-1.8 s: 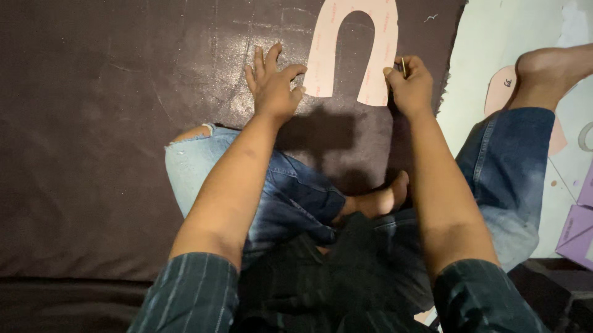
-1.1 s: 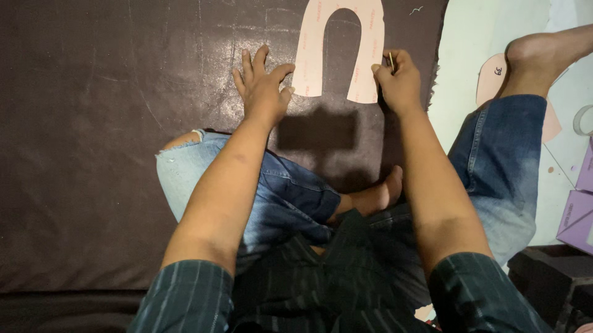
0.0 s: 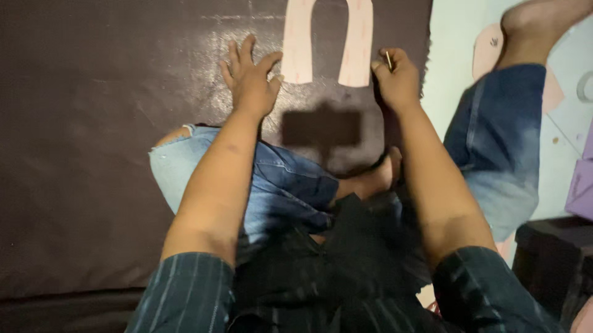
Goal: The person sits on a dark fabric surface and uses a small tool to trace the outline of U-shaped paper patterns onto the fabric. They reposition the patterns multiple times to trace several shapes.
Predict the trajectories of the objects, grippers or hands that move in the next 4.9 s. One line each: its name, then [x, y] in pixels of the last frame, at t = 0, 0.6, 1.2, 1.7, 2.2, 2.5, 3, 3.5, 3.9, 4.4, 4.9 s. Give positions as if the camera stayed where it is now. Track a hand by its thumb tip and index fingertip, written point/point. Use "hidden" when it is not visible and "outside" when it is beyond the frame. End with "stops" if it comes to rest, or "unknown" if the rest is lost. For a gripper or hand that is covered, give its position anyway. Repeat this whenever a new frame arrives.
thin gold tracing pen: [389, 61] hidden hidden hidden hidden hidden hidden hidden [286, 71] [287, 69] [292, 31]
left hand: [280, 80]/[281, 57] [278, 82]/[279, 58] [266, 74]/[280, 57] [280, 80]/[281, 58] [281, 80]/[281, 59] [282, 78]/[282, 58] [289, 77]/[295, 64] [325, 90]/[302, 64] [332, 106]/[324, 89] [331, 107]/[324, 104] [334, 94]/[325, 80]
right hand: [375, 64]/[383, 54] [362, 86]/[375, 65] [361, 86]/[372, 64] [362, 86]/[372, 63] [361, 86]/[371, 64] [362, 85]/[372, 62] [363, 84]/[374, 62] [324, 39]/[321, 41] [289, 62]/[289, 63] [293, 62]/[293, 61] [295, 38]/[295, 41]

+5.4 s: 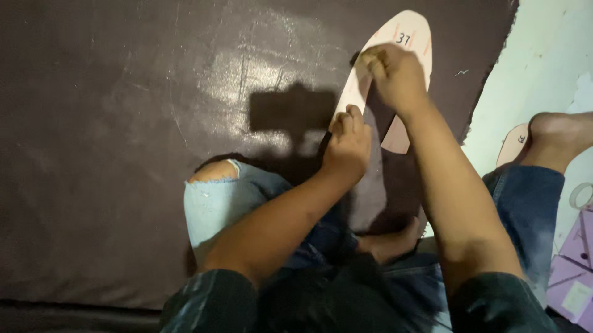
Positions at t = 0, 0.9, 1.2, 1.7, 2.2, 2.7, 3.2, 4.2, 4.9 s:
thin gold tracing pen: [363, 58] [404, 21] [410, 17] [419, 10] [426, 13] [441, 39] [438, 80] [417, 151] [435, 91]
left hand: [361, 141]/[354, 126] [350, 120]/[355, 94] [349, 120]/[356, 94] [349, 122]/[355, 95] [350, 121]/[355, 95] [347, 128]/[354, 92] [347, 123]/[354, 91] [354, 116]/[359, 91] [357, 111]/[358, 93]
right hand: [367, 64]/[364, 59] [398, 22]/[400, 17] [409, 20]/[408, 12] [428, 3]/[428, 3] [438, 12]/[439, 8] [450, 37]/[448, 38] [441, 75]/[444, 77] [422, 150]/[423, 146] [440, 94]/[438, 96]

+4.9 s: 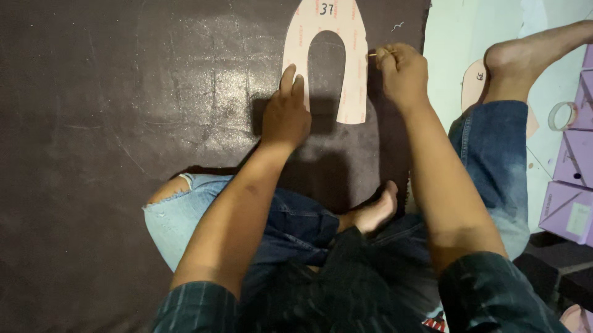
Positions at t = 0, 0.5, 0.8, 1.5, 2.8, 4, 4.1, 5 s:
thin gold tracing pen: [376, 55] [374, 119] [373, 123] [346, 123] [373, 123] [348, 117] [345, 125] [354, 79]
left hand: [303, 96]/[300, 77] [302, 101]/[300, 76] stops
right hand: [381, 56]/[381, 59] [381, 120]/[380, 117] [378, 123]/[377, 120] [354, 126]/[350, 122] [378, 122]/[377, 121] [353, 117]/[352, 114] [352, 125]/[352, 122] [355, 76]/[357, 74]

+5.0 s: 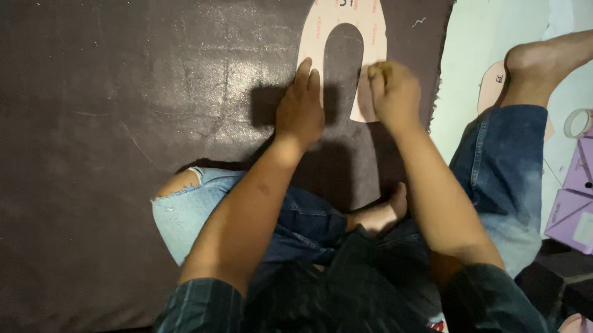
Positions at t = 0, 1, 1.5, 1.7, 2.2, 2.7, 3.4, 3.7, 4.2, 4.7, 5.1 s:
thin gold tracing pen: [372, 75] [370, 30] [363, 18] [347, 18] [337, 27] [331, 53] [331, 47] [332, 110] [333, 95] [334, 111] [333, 117]
left hand: [315, 100]/[315, 70] [314, 100]/[314, 72] [313, 98]/[314, 69] [315, 98]/[315, 70] [315, 97]/[316, 71] [317, 91]/[316, 70] [313, 85]/[316, 71] [307, 83]/[316, 70] stops
right hand: [373, 72]/[375, 70] [375, 23]/[376, 27] [371, 10]/[368, 14] [358, 7]/[354, 10] [348, 16]/[344, 20] [339, 41]/[339, 41] [342, 54]/[339, 50] [341, 106]/[339, 103] [341, 95]/[339, 93] [343, 116]/[339, 112] [343, 118]/[341, 114]

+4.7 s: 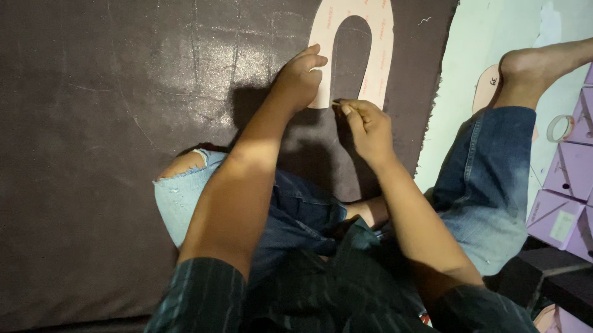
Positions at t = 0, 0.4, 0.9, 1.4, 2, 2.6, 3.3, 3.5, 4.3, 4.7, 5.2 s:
pink U-shaped paper pattern marked 37: [323, 32] [323, 32] [323, 32] [323, 32] [323, 32] [323, 32] [323, 32] [323, 32] [327, 30] outside outside
thin gold tracing pen: [339, 105] [338, 110] [320, 110] [316, 106] [310, 106] [339, 108] [339, 97] [342, 55] [401, 83] [414, 45] outside
left hand: [314, 73]/[325, 61] [315, 72]/[325, 61] [320, 67]/[327, 58] [323, 61]/[330, 54] [326, 61]/[331, 55] [328, 62]/[333, 55] [326, 70]/[331, 62] [325, 73]/[329, 63] [319, 56]/[309, 51] [278, 35]/[281, 20] [237, 15]/[231, 7]
right hand: [348, 109]/[344, 106] [348, 112]/[346, 108] [332, 113]/[329, 108] [326, 108]/[324, 104] [322, 111]/[318, 105] [347, 108]/[348, 106] [345, 88]/[349, 91] [350, 45]/[353, 51] [397, 82]/[394, 90] [399, 50]/[394, 63] outside

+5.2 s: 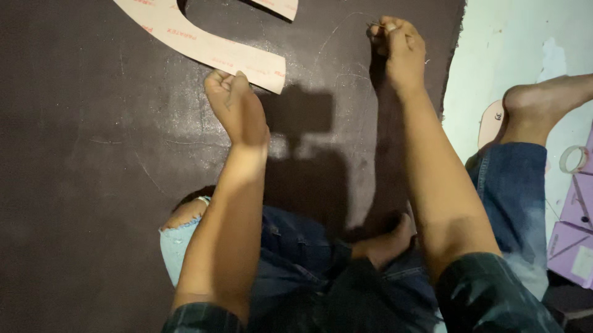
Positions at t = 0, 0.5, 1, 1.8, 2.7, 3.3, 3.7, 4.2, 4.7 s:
pink U-shaped paper pattern marked 37: [181, 32] [194, 39] [197, 39] [254, 30] [25, 203] [29, 202] stops
thin gold tracing pen: [381, 26] [377, 24] [374, 23] hidden [337, 185] [328, 182] [333, 191] stops
left hand: [239, 74]/[233, 67] [248, 75]/[241, 68] [250, 75]/[241, 67] [271, 80]/[271, 67] [79, 216]/[70, 212] [91, 220]/[72, 219] [91, 221]/[72, 220] [89, 222]/[68, 220] [90, 223]/[74, 221]
right hand: [391, 24]/[381, 23] [388, 23]/[377, 23] [386, 22]/[377, 21] [416, 38]/[406, 43] [334, 187]/[334, 184] [322, 184]/[326, 182] [321, 188]/[323, 186] stops

